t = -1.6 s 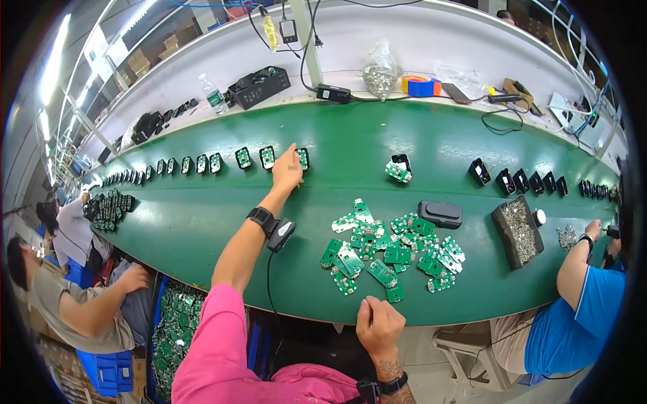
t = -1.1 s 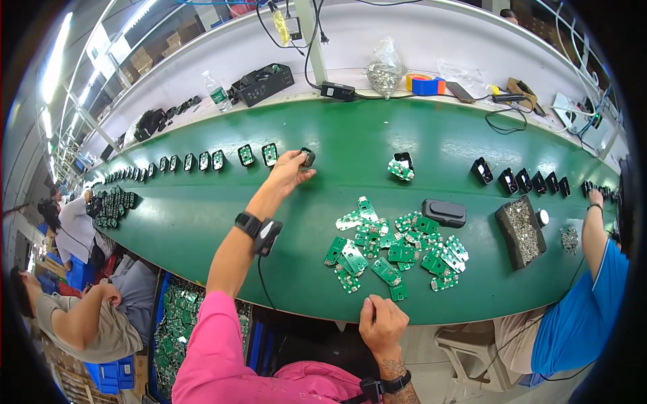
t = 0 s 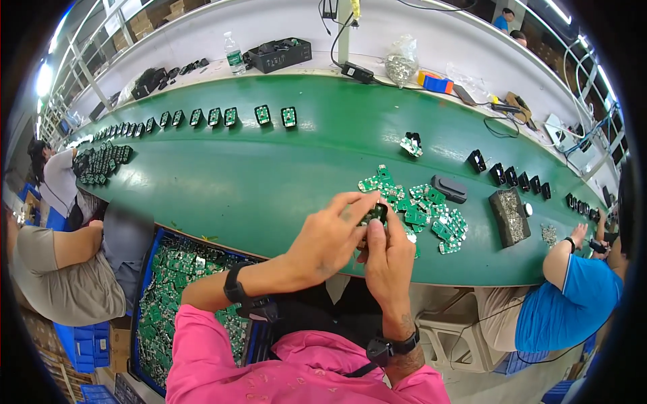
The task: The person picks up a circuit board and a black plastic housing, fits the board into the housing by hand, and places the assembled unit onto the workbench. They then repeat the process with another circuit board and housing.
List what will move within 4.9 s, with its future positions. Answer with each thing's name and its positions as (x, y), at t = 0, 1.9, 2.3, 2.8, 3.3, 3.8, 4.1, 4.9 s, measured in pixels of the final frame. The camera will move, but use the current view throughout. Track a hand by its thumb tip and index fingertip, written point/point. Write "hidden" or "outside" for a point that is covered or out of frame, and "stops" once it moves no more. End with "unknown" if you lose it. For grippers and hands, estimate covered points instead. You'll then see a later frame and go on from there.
black housing with fitted circuit board: (376, 215) (310, 121) stops
black plastic housing: (412, 139) (390, 238) (379, 250) (371, 252) (382, 266) stops
green circuit board: (410, 147) (394, 239) (385, 257) (371, 262) (374, 274) (373, 272) (379, 276) (379, 277)
left hand: (363, 229)/(378, 194) (384, 258)/(397, 216) (382, 282)/(382, 234) (368, 271)/(364, 231) (374, 283)/(376, 244) (365, 284)/(374, 241) (367, 288)/(383, 244) (367, 288)/(380, 243)
right hand: (373, 222)/(377, 203) (394, 241)/(403, 243) (392, 253)/(395, 273) (381, 274)/(379, 278) (383, 277)/(382, 271) (380, 285)/(384, 283) stops

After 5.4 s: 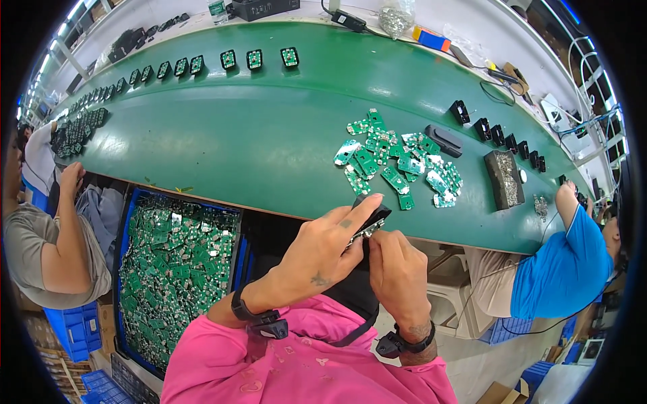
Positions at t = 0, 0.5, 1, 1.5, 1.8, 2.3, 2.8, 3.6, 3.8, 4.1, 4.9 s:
black plastic housing: (373, 215) (372, 216) (365, 217) (353, 220) (361, 232) (378, 233) (372, 230) (374, 233) (375, 233) (378, 229) (309, 65)
green circuit board: (368, 231) (368, 232) (366, 228) (362, 236) (371, 245) (377, 246) (373, 236) (374, 236) (374, 235) (378, 230) (309, 65)
left hand: (355, 240)/(378, 194) (358, 241)/(373, 195) (358, 239)/(366, 200) (346, 219)/(350, 201) (362, 247)/(365, 212) (360, 251)/(372, 212) (361, 237)/(366, 212) (363, 236)/(371, 212) (365, 237)/(373, 213) (364, 230)/(371, 206) (301, 64)/(304, 55)
right hand: (372, 244)/(374, 240) (369, 246)/(370, 241) (379, 229)/(380, 226) (364, 241)/(365, 241) (372, 238)/(368, 242) (381, 244)/(382, 248) (379, 235)/(385, 230) (381, 232)/(384, 212) (381, 230)/(384, 210) (384, 225)/(384, 206) (376, 218)/(377, 215)

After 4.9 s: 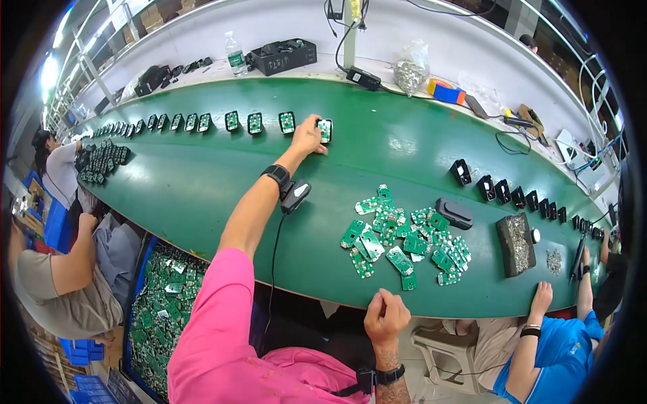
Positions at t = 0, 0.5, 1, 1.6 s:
black plastic housing: (461, 173) (461, 173) (416, 161) (346, 297)
green circuit board: (398, 260) (398, 260) (398, 260) (400, 306)
left hand: (317, 128)/(321, 118) (451, 183)/(449, 143) (416, 186)/(413, 145) (349, 324)/(349, 273)
right hand: (380, 294)/(381, 291) (374, 296)/(376, 295) (383, 287)/(392, 278) (402, 306)/(405, 299)

